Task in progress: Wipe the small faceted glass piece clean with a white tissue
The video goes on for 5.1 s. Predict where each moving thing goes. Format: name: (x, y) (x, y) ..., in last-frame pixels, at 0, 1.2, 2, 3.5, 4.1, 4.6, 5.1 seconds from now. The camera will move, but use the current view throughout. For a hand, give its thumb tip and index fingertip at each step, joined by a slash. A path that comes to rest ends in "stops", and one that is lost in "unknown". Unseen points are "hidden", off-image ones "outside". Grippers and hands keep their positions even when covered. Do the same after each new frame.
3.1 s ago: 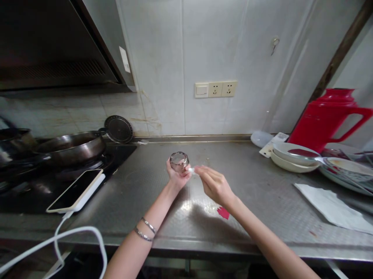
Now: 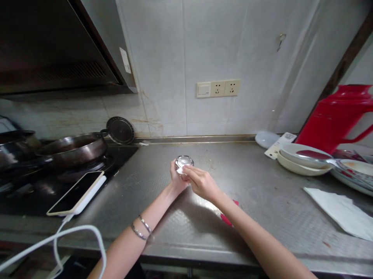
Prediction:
small faceted glass piece: (184, 164) (187, 163) (190, 163) (196, 166) (196, 166) (200, 167) (203, 168)
small folded white tissue: (181, 170) (203, 155) (204, 160) (207, 169) (205, 165) (207, 163) (209, 161)
left hand: (175, 160)/(186, 165) (178, 156)/(192, 163) (196, 166)/(188, 156) (204, 173)/(191, 161) (205, 172)/(191, 159) (206, 175)/(196, 162) (208, 175)/(198, 159)
right hand: (191, 177)/(180, 174) (209, 155)/(203, 155) (208, 158)/(206, 157) (202, 160)/(197, 159) (205, 159)/(196, 159) (207, 158)/(200, 161) (210, 157)/(203, 162)

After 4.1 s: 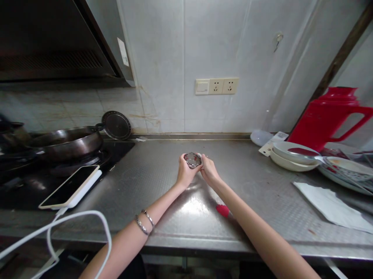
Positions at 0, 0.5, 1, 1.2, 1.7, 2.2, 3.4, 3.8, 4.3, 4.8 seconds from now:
small folded white tissue: (202, 160) (204, 158) (206, 156) (203, 156) (206, 154) (202, 154) (205, 152) (201, 153) (204, 153) (203, 151)
left hand: (202, 166)/(188, 154) (203, 170)/(193, 157) (205, 170)/(195, 155) (203, 172)/(194, 158) (205, 169)/(198, 156) (202, 167)/(189, 154) (205, 172)/(197, 153) (203, 168)/(194, 157) (206, 172)/(195, 154) (205, 169)/(197, 156)
right hand: (202, 154)/(194, 154) (204, 153)/(197, 156) (207, 152)/(200, 157) (205, 154)/(198, 159) (207, 152)/(203, 159) (203, 152)/(198, 160) (206, 149)/(200, 155) (203, 151)/(196, 155) (206, 149)/(200, 154) (204, 150)/(199, 150)

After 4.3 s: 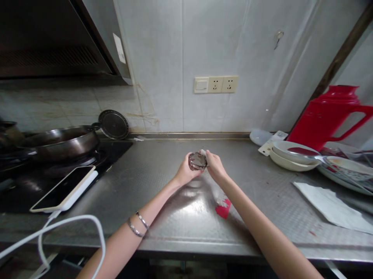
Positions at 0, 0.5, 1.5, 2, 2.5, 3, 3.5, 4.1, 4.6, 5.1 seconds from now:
small faceted glass piece: (198, 161) (196, 160) (193, 159) (197, 163) (201, 159) (191, 157) (190, 157) (188, 157) stops
small folded white tissue: (203, 153) (203, 151) (203, 158) (203, 153) (209, 152) (202, 159) (204, 152) (204, 158) (209, 158) (200, 167)
left hand: (206, 173)/(194, 154) (204, 170)/(195, 156) (202, 166)/(189, 154) (206, 173)/(194, 156) (206, 170)/(196, 153) (202, 166)/(187, 151) unknown
right hand: (205, 149)/(199, 154) (203, 150)/(198, 150) (203, 151)/(195, 151) (205, 150)/(198, 153) (208, 150)/(202, 153) (203, 151)/(196, 155) (206, 148)/(199, 155) (205, 152)/(198, 156) (211, 152)/(204, 155) (200, 163)/(199, 167)

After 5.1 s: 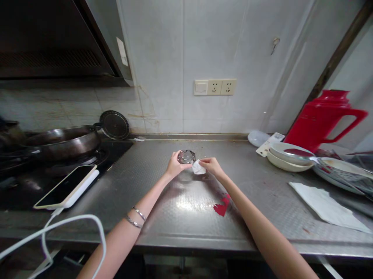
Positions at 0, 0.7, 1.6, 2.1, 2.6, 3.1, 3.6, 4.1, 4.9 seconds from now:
small faceted glass piece: (186, 157) (191, 160) (222, 161) (260, 169) (260, 173) (258, 176) (258, 176) (260, 177) (259, 180)
left hand: (193, 166)/(185, 152) (197, 170)/(190, 153) (225, 173)/(219, 152) (267, 183)/(256, 161) (267, 186)/(256, 167) (266, 189)/(256, 171) (266, 190)/(257, 171) (265, 191)/(252, 167) (177, 159)/(173, 156)
right hand: (199, 163)/(198, 167) (195, 167)/(195, 150) (226, 168)/(225, 150) (269, 177)/(263, 159) (270, 181)/(263, 164) (268, 183)/(261, 166) (268, 184)/(261, 166) (268, 184)/(263, 163) (210, 164)/(210, 153)

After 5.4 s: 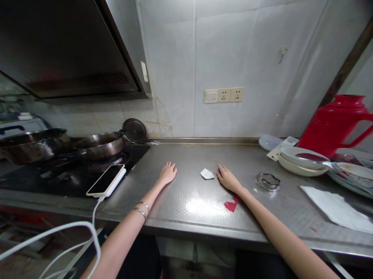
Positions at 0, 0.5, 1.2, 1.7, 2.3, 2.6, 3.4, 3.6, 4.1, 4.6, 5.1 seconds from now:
small faceted glass piece: (268, 182) (268, 182) (268, 182) (268, 182) (268, 179) (267, 179) (183, 163) (165, 165) (151, 170) stops
left hand: (176, 168)/(175, 164) (176, 168)/(175, 164) (190, 164)/(186, 158) (261, 187)/(247, 170) (272, 190)/(266, 177) (271, 190)/(266, 177) (182, 172)/(180, 159) (163, 173)/(163, 161) (149, 178)/(148, 165) stops
right hand: (218, 173)/(217, 166) (218, 173)/(216, 167) (250, 168)/(248, 156) (283, 192)/(280, 174) (274, 187)/(273, 171) (273, 187)/(274, 170) (185, 171)/(189, 155) (166, 173)/(171, 156) (152, 178)/(156, 161) stops

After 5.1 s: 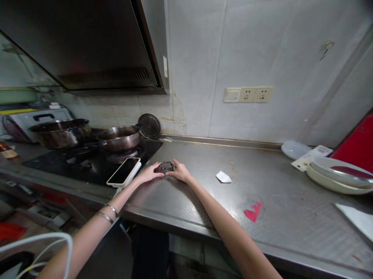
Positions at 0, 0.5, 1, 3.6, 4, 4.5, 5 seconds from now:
small faceted glass piece: (166, 168) (168, 168) (168, 168) (166, 166) (166, 166) (168, 164) (209, 157)
small folded white tissue: (223, 177) (223, 177) hidden (167, 172) (166, 173) (168, 171) (207, 165)
left hand: (163, 175)/(162, 163) (167, 164)/(166, 157) (200, 174)/(203, 172) unknown
right hand: (166, 175)/(170, 160) (200, 168)/(197, 162) unknown

